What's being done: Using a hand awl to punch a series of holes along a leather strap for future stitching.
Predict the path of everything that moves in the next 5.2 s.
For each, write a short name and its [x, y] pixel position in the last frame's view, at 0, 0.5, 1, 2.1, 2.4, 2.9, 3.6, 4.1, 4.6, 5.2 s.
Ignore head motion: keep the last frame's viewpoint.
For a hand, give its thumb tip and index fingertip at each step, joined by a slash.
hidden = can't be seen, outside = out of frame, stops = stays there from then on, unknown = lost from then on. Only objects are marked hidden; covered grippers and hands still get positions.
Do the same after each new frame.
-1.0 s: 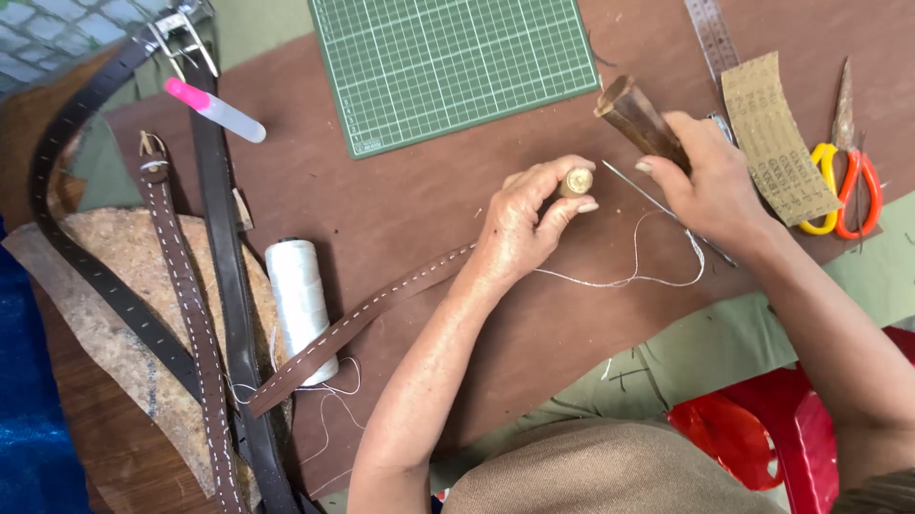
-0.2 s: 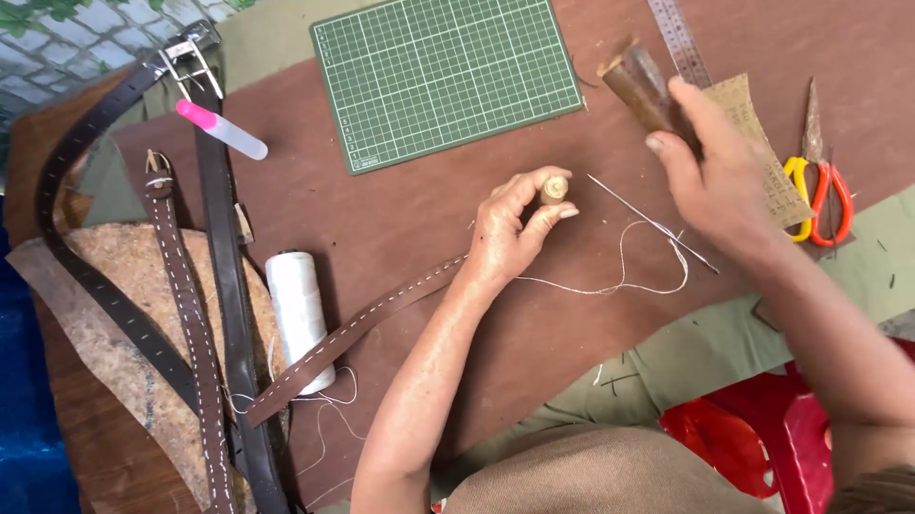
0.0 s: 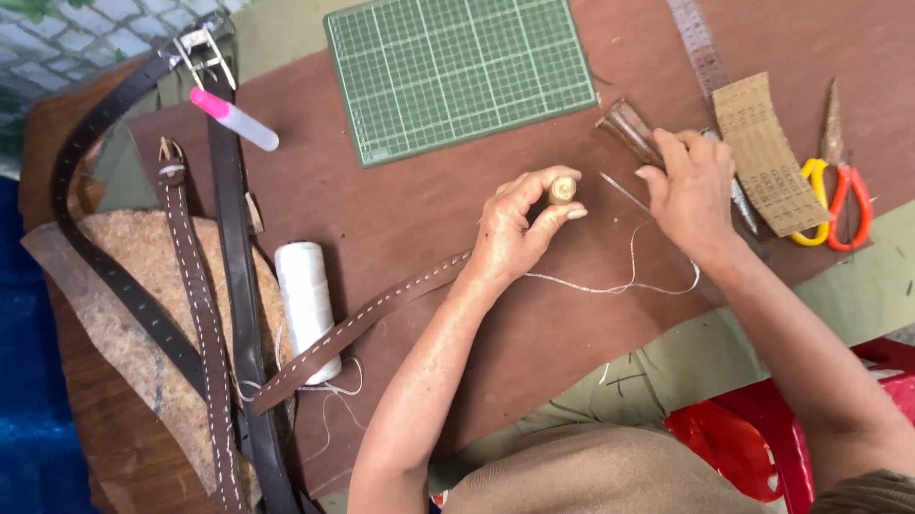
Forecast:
wooden-handled awl: [562, 190] [613, 172] [708, 113] [633, 171] [631, 171] [601, 183] [580, 188] [578, 187] [580, 192] [586, 203]
chisel with dark wooden handle: [650, 150] [704, 150] [704, 150] [704, 150] [704, 150] [704, 150] [698, 122] [600, 166] [654, 112] [638, 193]
left hand: [584, 212]/[577, 178] [550, 227]/[539, 200] [543, 220]/[540, 206] [549, 228]/[541, 207] [548, 228]/[541, 207] [549, 228]/[545, 201] [593, 203]/[587, 176] [599, 208]/[590, 172] [596, 209]/[589, 178] [598, 212]/[597, 209]
right hand: [635, 177]/[648, 137] [591, 177]/[597, 171] [703, 102]/[701, 117] [618, 169]/[623, 167] [613, 170]/[620, 167] [571, 193]/[583, 178] [677, 136]/[717, 109] [607, 172]/[614, 143] [643, 151]/[660, 95] [637, 229]/[648, 158]

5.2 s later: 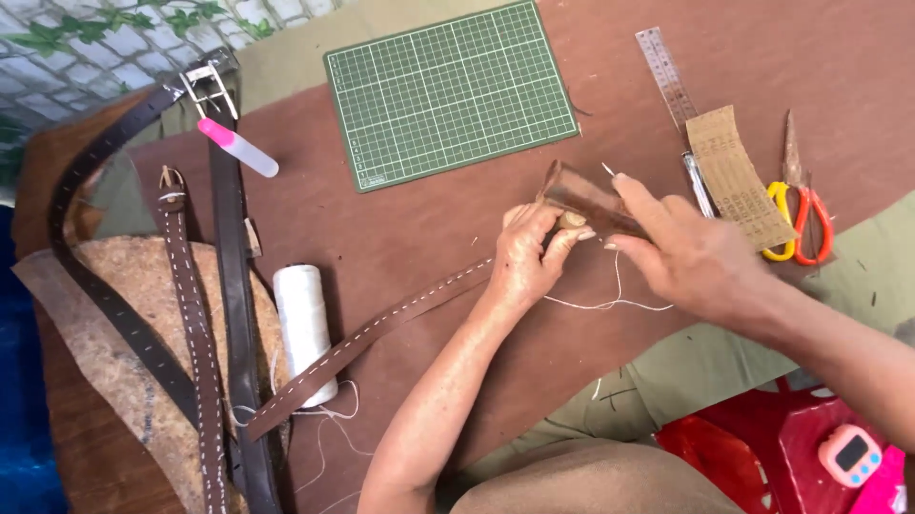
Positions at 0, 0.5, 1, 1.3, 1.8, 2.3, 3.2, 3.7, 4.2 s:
wooden-handled awl: [572, 221] [557, 209] [620, 196] [620, 215] [593, 247] [582, 316] [604, 234] [592, 244] [590, 249]
chisel with dark wooden handle: [618, 214] [667, 200] stops
brown white-stitched leather strap without buckle: [405, 310] [405, 310] [397, 311] [395, 324] [393, 334] [390, 343] [422, 361] [422, 325] [422, 344]
left hand: [583, 229]/[582, 226] [572, 230]/[563, 194] [523, 251]/[517, 228] [540, 246]/[536, 227] [520, 235]/[520, 221] [472, 226]/[476, 218] [500, 293]/[503, 286] [469, 299]/[464, 277] [514, 285]/[519, 261]
right hand: [619, 245]/[626, 180] [570, 227]/[578, 182] [601, 193]/[598, 194] [586, 221]/[592, 201] [558, 249]/[567, 223] [563, 310]/[575, 293] [560, 204]/[582, 207] [560, 217]/[567, 212] [561, 219]/[566, 212]

